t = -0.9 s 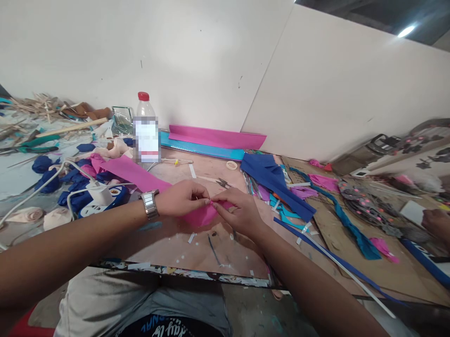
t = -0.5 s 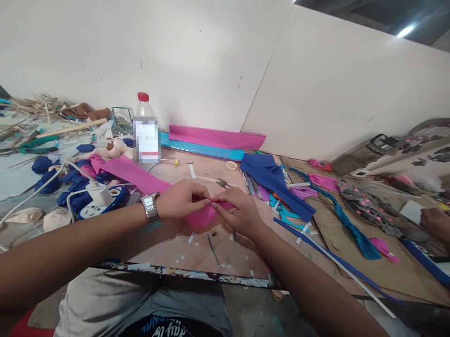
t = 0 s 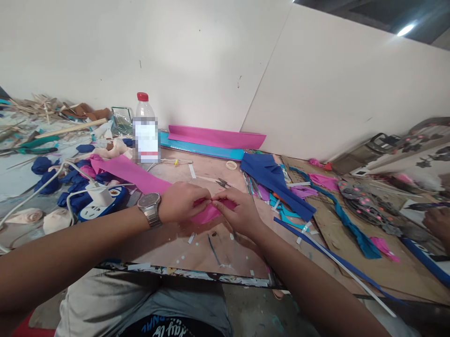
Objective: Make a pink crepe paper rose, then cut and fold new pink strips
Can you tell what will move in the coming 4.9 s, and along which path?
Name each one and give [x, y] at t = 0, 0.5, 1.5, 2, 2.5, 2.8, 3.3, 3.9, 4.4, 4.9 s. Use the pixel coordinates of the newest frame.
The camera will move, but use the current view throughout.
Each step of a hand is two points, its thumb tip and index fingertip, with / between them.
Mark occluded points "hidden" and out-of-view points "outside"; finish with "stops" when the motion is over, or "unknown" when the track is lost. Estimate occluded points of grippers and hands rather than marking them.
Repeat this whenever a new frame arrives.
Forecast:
left hand: [209, 202]/[206, 204] [210, 205]/[206, 206] [212, 208]/[212, 211] [208, 203]/[217, 193] [210, 206]/[212, 202] [211, 202]/[213, 198] [212, 205]/[209, 209] [207, 203]/[203, 210] [199, 201]/[203, 207] [199, 202]/[203, 208]
right hand: [213, 202]/[211, 201] [215, 203]/[212, 205] [218, 207]/[216, 210] [214, 214]/[212, 217] [213, 218]/[212, 221] [216, 209]/[215, 212] [216, 203]/[216, 206] [216, 201]/[212, 202] [215, 203]/[210, 202] [214, 205]/[207, 204]

